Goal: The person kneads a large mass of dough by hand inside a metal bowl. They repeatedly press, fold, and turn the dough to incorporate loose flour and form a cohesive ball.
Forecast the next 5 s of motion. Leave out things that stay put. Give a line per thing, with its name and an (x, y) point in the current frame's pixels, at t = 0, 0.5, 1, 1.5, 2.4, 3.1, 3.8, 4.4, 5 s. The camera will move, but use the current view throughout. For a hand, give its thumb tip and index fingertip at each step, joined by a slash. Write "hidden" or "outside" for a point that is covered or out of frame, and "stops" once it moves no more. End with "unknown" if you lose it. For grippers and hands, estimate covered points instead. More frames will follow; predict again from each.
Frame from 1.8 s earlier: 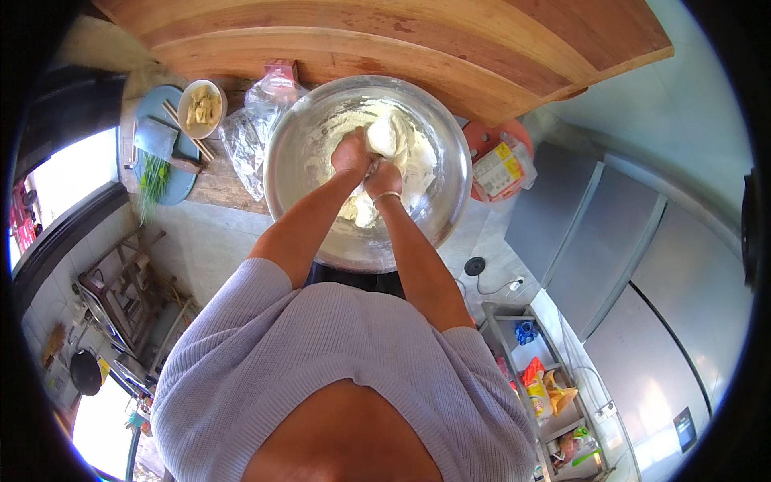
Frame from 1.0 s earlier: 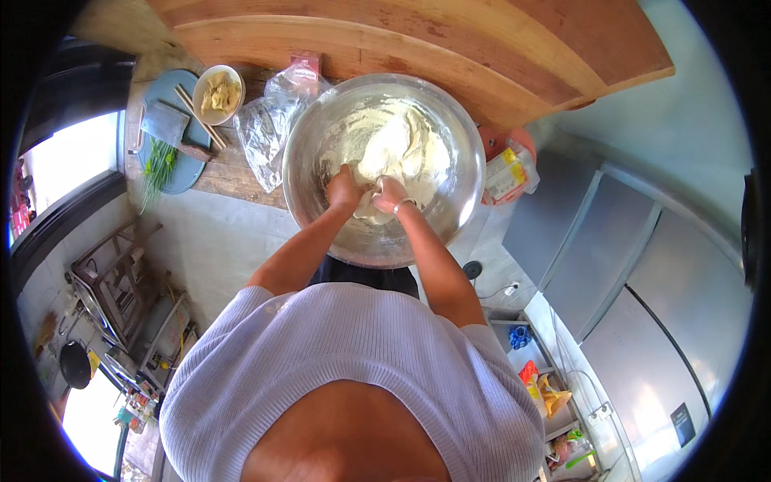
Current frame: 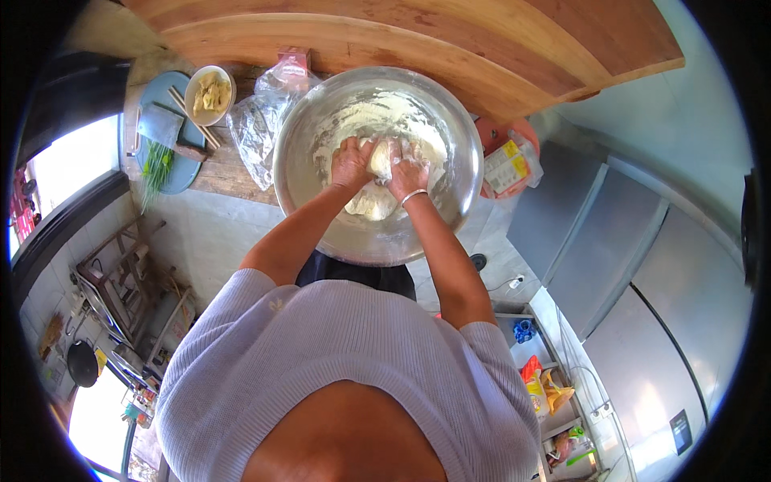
mass of white dough: (379, 172) (377, 163) (375, 187) (375, 170) (379, 172) (369, 177) (376, 181) (382, 147) (382, 147)
left hand: (370, 175)/(375, 139) (370, 159)/(376, 122) (358, 191)/(372, 162) (361, 167)/(374, 130) (365, 183)/(368, 157) (356, 202)/(350, 190) (362, 190)/(380, 171) (374, 150)/(362, 106) (373, 136)/(367, 108)
right hand: (387, 177)/(391, 140) (388, 157)/(395, 125) (387, 191)/(386, 162) (386, 168)/(395, 135) (384, 201)/(394, 171) (380, 197)/(380, 197) (386, 192)/(407, 185) (395, 176)/(400, 185) (363, 177)/(375, 176)

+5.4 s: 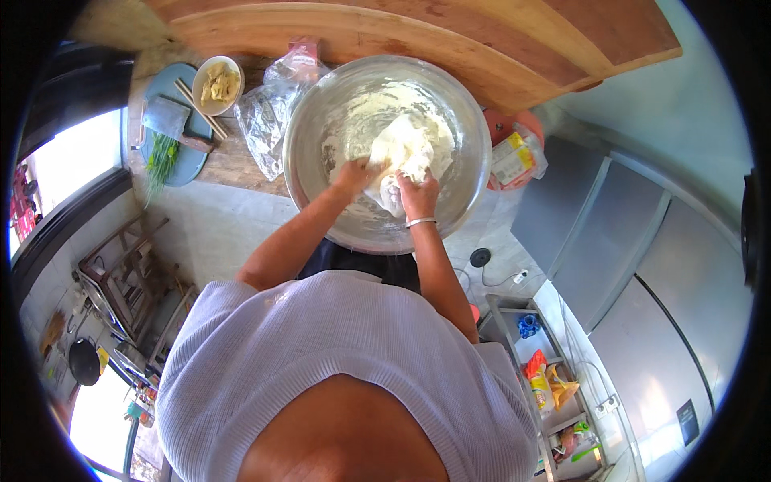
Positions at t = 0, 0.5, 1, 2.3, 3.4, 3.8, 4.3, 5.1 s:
mass of white dough: (398, 157) (405, 150) (407, 138) (337, 150) (381, 137) stops
left hand: (384, 170)/(377, 163) (375, 153)/(375, 155) (355, 183)/(350, 183) (353, 179)/(321, 142) (350, 176)/(338, 167) (390, 204)/(389, 190) (380, 175)/(386, 183) (383, 163)/(397, 186)
right hand: (397, 171)/(404, 168) (389, 164)/(395, 156) (393, 147)/(400, 136) (351, 149)/(342, 134) (415, 172)/(426, 165) (398, 201)/(399, 191) (405, 163)/(401, 166) (390, 187)/(402, 174)

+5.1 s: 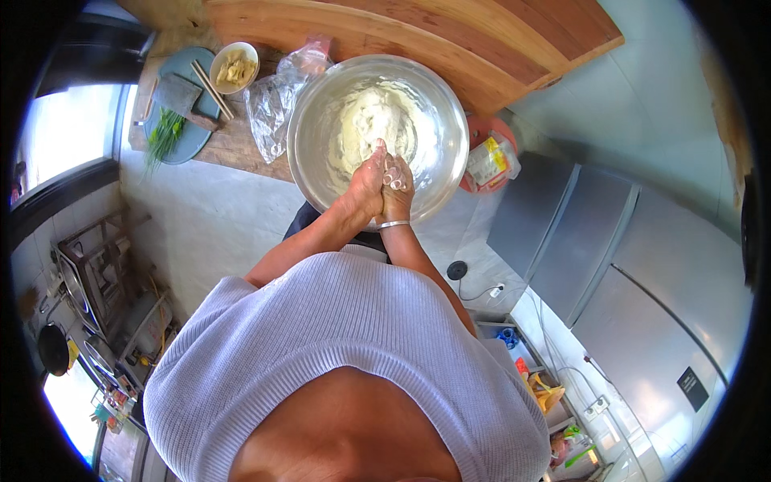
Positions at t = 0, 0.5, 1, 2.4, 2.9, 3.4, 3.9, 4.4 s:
mass of white dough: (378, 122) (378, 122) (378, 122) (374, 127) (374, 128) (373, 149) (381, 137) (371, 159)
left hand: (378, 140)/(390, 160) (370, 132)/(379, 155) (368, 156)/(391, 158) (349, 110)/(362, 131) (363, 109)/(360, 110) (365, 164)/(378, 136) (371, 137)/(373, 102) (361, 184)/(372, 142)
right hand: (383, 162)/(393, 155) (385, 182)/(384, 150) (385, 141)/(381, 147) (377, 129)/(390, 113) (376, 145)/(378, 124) (378, 166)/(385, 133) (384, 137)/(392, 115) (370, 176)/(381, 144)

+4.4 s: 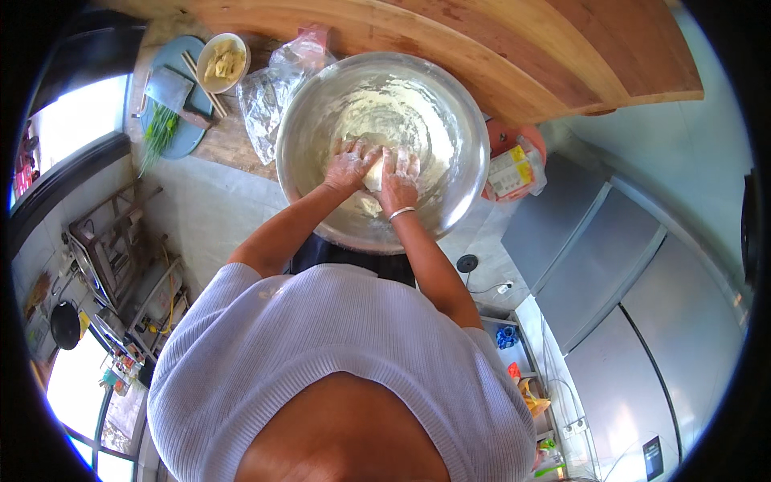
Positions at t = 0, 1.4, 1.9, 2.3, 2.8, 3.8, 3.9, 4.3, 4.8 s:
mass of white dough: (375, 170) (379, 157) (391, 144) (383, 144) (376, 154) (373, 191) (374, 187) (370, 165) (370, 151)
left hand: (364, 190)/(379, 146) (368, 146)/(363, 115) (383, 158)/(370, 116) (379, 170)/(354, 151) (386, 129)/(366, 107) (359, 196)/(376, 184) (360, 191)/(378, 179) (364, 159)/(373, 134) (369, 146)/(379, 118)
right hand: (374, 185)/(389, 149) (409, 153)/(429, 148) (392, 158)/(391, 155) (381, 167)/(386, 160) (380, 171)/(392, 158) (364, 130)/(355, 121) (379, 119)/(367, 106) (377, 208)/(392, 196) (362, 177)/(365, 173)

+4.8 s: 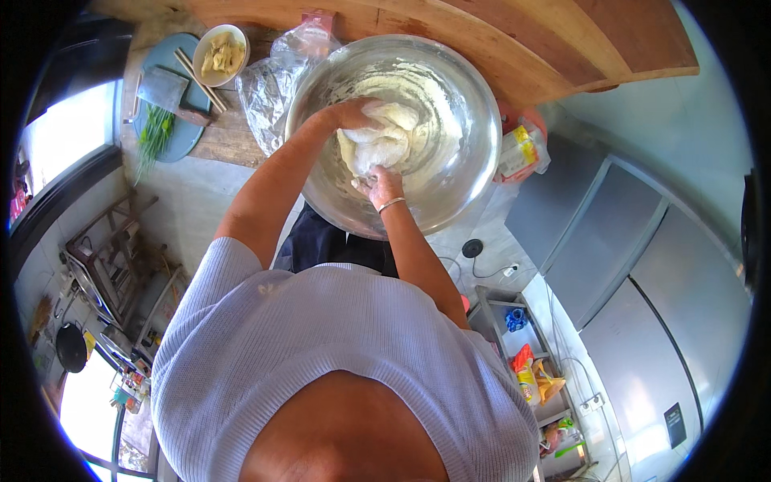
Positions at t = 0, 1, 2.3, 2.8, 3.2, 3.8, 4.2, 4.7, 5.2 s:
mass of white dough: (379, 136) (396, 114) (359, 124) (369, 118) (361, 118) (361, 119) (355, 124) (369, 147) (368, 145)
left hand: (377, 132)/(384, 104) (392, 106)/(389, 68) (362, 134)/(355, 140) (373, 123)/(361, 118) (382, 135)/(374, 117) (351, 151)/(343, 147) (355, 166)/(345, 155) (360, 162)/(353, 139) (362, 155)/(370, 122)
right hand: (371, 164)/(373, 161) (341, 185)/(343, 172) (360, 146)/(364, 142) (368, 147)/(371, 145) (362, 156)/(366, 155) (358, 164)/(365, 154) (357, 112)/(367, 88) (370, 168)/(371, 160) (378, 149)/(374, 119)

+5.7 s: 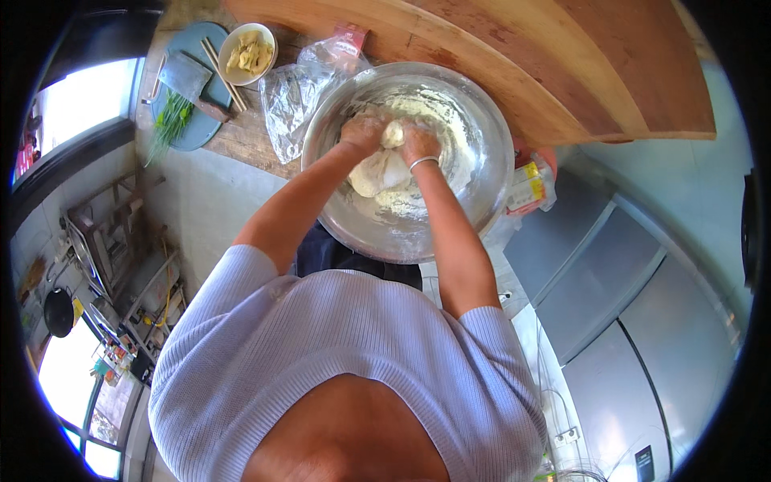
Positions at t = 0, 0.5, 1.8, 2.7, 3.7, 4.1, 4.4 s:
mass of white dough: (382, 160) (386, 172) (393, 144) (393, 163) (390, 159) (385, 166) (391, 182)
left hand: (379, 151)/(388, 123) (374, 179)/(389, 150) (385, 154)/(397, 127) (378, 171)/(380, 148) (382, 194)/(363, 173) (388, 121)/(379, 116) (392, 170)/(391, 156)
right hand: (396, 148)/(405, 125) (386, 188)/(402, 154) (411, 155)/(416, 135) (405, 172)/(418, 159) (393, 173)/(395, 171) (395, 179)/(405, 166) (411, 146)/(423, 139)

